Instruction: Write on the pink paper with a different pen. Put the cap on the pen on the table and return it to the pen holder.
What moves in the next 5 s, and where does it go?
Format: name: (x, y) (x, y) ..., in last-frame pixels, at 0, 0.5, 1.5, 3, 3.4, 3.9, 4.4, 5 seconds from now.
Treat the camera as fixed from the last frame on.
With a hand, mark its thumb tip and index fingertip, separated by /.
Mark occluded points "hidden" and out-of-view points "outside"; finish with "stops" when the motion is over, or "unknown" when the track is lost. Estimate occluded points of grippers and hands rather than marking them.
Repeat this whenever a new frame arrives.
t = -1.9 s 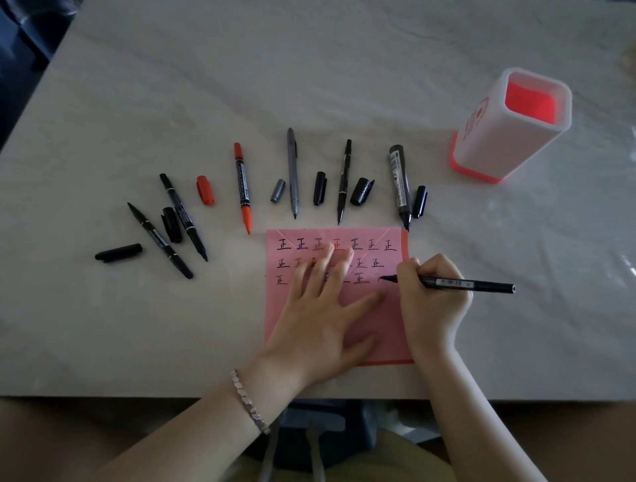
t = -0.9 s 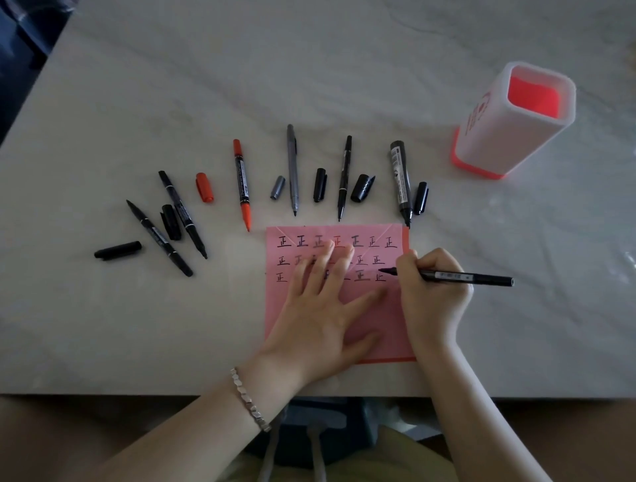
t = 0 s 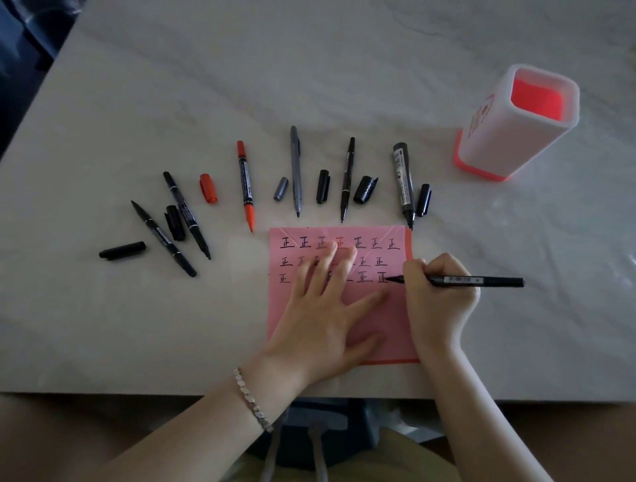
black pen with barcode label: (457, 281) (519, 261) outside (554, 229) (599, 75) (587, 99) (597, 95) (597, 95)
thick black marker: (403, 184) (403, 184) (403, 184) (403, 184) (403, 184) (403, 184) (403, 175) (480, 192)
black pen cap: (424, 200) (424, 200) (457, 187) (417, 252) hidden hidden hidden hidden
wide black marker cap: (366, 190) (366, 190) (366, 190) (366, 190) (365, 184) (364, 177) (363, 169) (344, 236)
left hand: (381, 329)/(381, 286) (388, 331)/(391, 286) (477, 181)/(464, 184) (463, 244)/(451, 254) (405, 175)/(422, 160) (385, 177)/(378, 174) (374, 165)/(364, 152) (364, 236)/(360, 223)
right hand: (414, 263)/(425, 289) (462, 226)/(470, 236) (556, 215)/(557, 227) (454, 217)/(464, 253) (587, 125)/(563, 118) (577, 107)/(590, 79) (394, 180)/(414, 170) (455, 196)/(468, 186)

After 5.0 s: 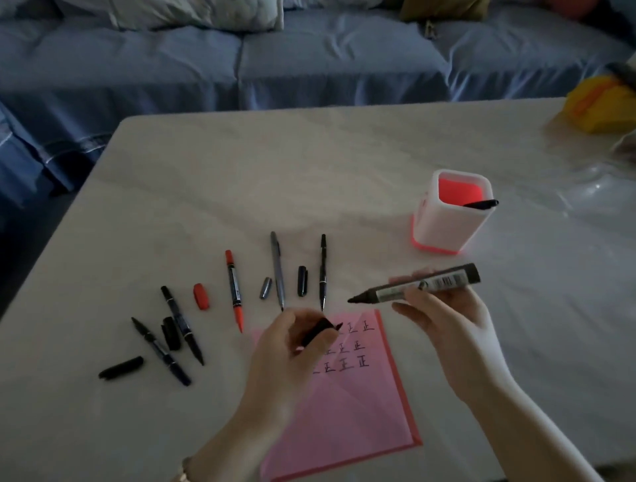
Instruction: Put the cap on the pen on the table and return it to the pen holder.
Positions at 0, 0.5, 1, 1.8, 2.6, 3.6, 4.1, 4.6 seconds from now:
thick black marker: (417, 285) (416, 322) (410, 341) (437, 311) (460, 182) (476, 199) stops
slim black twin-tip pen: (323, 271) (323, 271) (323, 271) (323, 271) (323, 271) (336, 253) (407, 284) (393, 301)
wide black marker cap: (320, 330) (330, 342) (335, 351) (379, 327) hidden hidden hidden hidden
black pen cap: (302, 280) (302, 280) (302, 280) (302, 280) hidden (274, 308) (326, 326) (327, 329)
left hand: (337, 329)/(331, 318) (353, 346)/(357, 332) (368, 356)/(370, 345) (412, 331)/(387, 324) (305, 270)/(298, 268) (289, 301)/(292, 296) (342, 322)/(351, 320) (344, 329)/(355, 317)
right hand: (401, 289)/(409, 279) (426, 340)/(410, 315) (445, 341)/(402, 324) (422, 302)/(402, 309) (455, 183)/(455, 184) (338, 250)/(332, 248) (408, 279)/(414, 276) (412, 289)/(399, 293)

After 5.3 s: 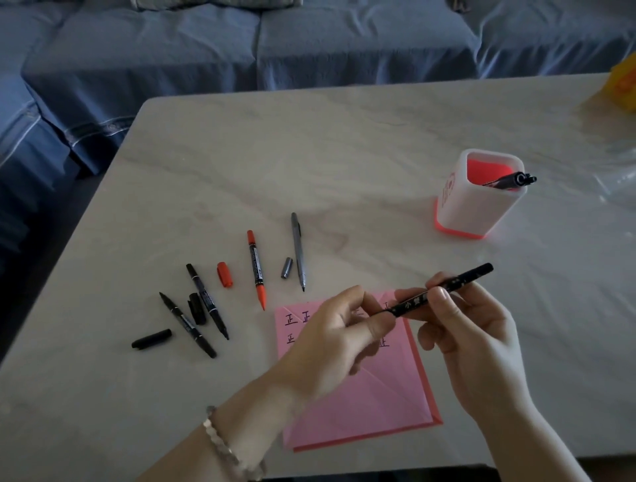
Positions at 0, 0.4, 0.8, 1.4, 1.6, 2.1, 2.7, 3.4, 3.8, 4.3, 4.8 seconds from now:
slim black twin-tip pen: (435, 292) (419, 290) (544, 136) (487, 179) stops
gray pen: (298, 250) (298, 250) (298, 250) (298, 250) (310, 245) (360, 240) (451, 275) (424, 291) (415, 304) (448, 307) outside
black pen cap: (383, 314) (377, 301) hidden hidden hidden hidden hidden hidden hidden hidden hidden
small gray pen cap: (286, 267) (286, 267) hidden hidden hidden hidden (323, 311) (334, 317) (334, 324) (366, 323) (533, 148)
left hand: (388, 312)/(379, 326) (398, 302)/(376, 304) (304, 254)/(289, 236) (308, 259)/(297, 263) (309, 263)/(300, 266) (359, 272)/(349, 271) (344, 303)/(322, 271) (365, 328)/(357, 311) (365, 328)/(353, 326) (398, 323)/(378, 332) (351, 275)/(361, 271)
right hand: (446, 298)/(425, 290) (417, 282)/(409, 286) (542, 139)/(548, 121) (457, 252)/(461, 226) (405, 284)/(399, 273) (371, 259)/(371, 247) (412, 271)/(416, 261) (422, 297)/(403, 279) (412, 311)/(399, 295) (444, 325)/(428, 306) (621, 122)/(602, 130)

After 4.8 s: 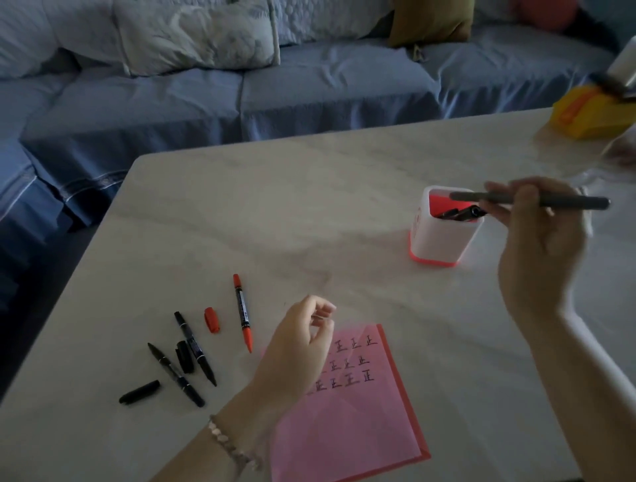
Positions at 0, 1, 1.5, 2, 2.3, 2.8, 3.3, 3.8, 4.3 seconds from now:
red twin-tip pen: (242, 312) (242, 312) (236, 308) (299, 280) (360, 306) (349, 325) (357, 332) (392, 324) (517, 159)
red pen cap: (212, 319) (191, 314) (181, 312) (217, 337) (270, 348) (299, 355) (310, 357) (344, 344) (560, 158)
left hand: (330, 312)/(339, 308) (217, 311)/(208, 304) (190, 301)/(184, 286) (240, 334)/(238, 324) (295, 342)/(296, 332) (324, 353)/(332, 343) (339, 349)/(333, 382) (366, 342)/(358, 348) (344, 311)/(354, 315)
right hand: (529, 171)/(517, 177) (350, 281)/(339, 277) (240, 309)/(249, 293) (297, 283)/(293, 274) (365, 302)/(360, 301) (353, 340)/(347, 321) (365, 347)/(355, 330) (383, 326)/(375, 322) (505, 163)/(502, 154)

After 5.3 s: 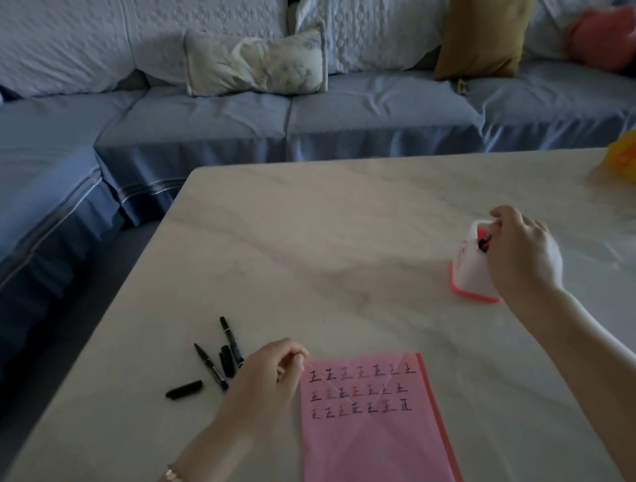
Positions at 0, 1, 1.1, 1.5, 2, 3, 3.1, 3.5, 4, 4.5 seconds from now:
black twin-tip pen: (232, 341) (232, 341) (232, 341) (249, 341) (375, 310) (419, 358) (426, 356) (519, 287) (535, 234) (507, 246)
black pen cap: (228, 361) (224, 359) (223, 359) (222, 358) (298, 344) (353, 374) (358, 372) (459, 286) hidden hidden
left hand: (304, 354)/(315, 362) (236, 350)/(244, 337) (219, 353)/(228, 340) (216, 351)/(214, 344) (304, 350)/(304, 348) (372, 370)/(384, 380) (379, 367)/(389, 377) (408, 339)/(408, 304) (379, 347)/(387, 342) (319, 354)/(328, 354)
right hand: (502, 229)/(497, 211) (287, 327)/(279, 322) (261, 333)/(257, 327) (249, 356)/(257, 343) (360, 317)/(359, 310) (417, 362)/(387, 354) (423, 362)/(392, 353) (507, 278)/(510, 271) (524, 231)/(533, 215) (451, 278)/(441, 266)

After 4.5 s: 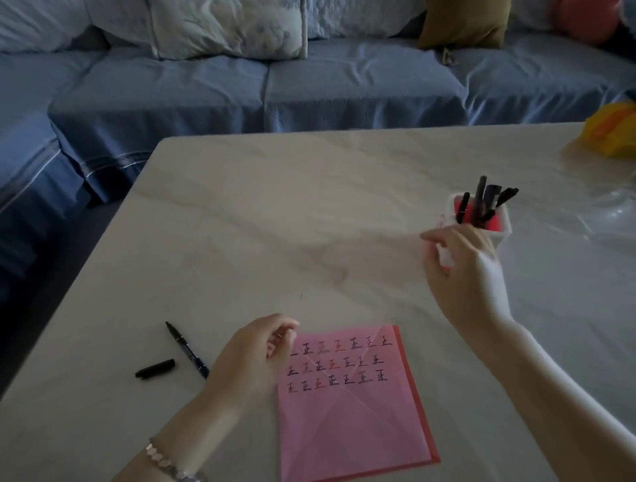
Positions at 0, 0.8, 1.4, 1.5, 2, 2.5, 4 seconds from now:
black twin-tip pen: (188, 351) (177, 349) (320, 350) (320, 359) (344, 373) (392, 362) (554, 216)
black pen cap: (155, 369) (145, 368) (255, 351) (264, 354) (304, 368) (343, 355) hidden
left hand: (294, 330)/(303, 329) (155, 361)/(151, 357) (267, 354)/(272, 348) (280, 356)/(283, 346) (324, 372)/(321, 370) (370, 359)/(360, 362) (402, 295)/(406, 257)
right hand: (428, 250)/(419, 238) (204, 352)/(206, 347) (330, 356)/(315, 340) (329, 367)/(314, 342) (341, 379)/(335, 373) (379, 363)/(375, 363) (579, 203)/(574, 196)

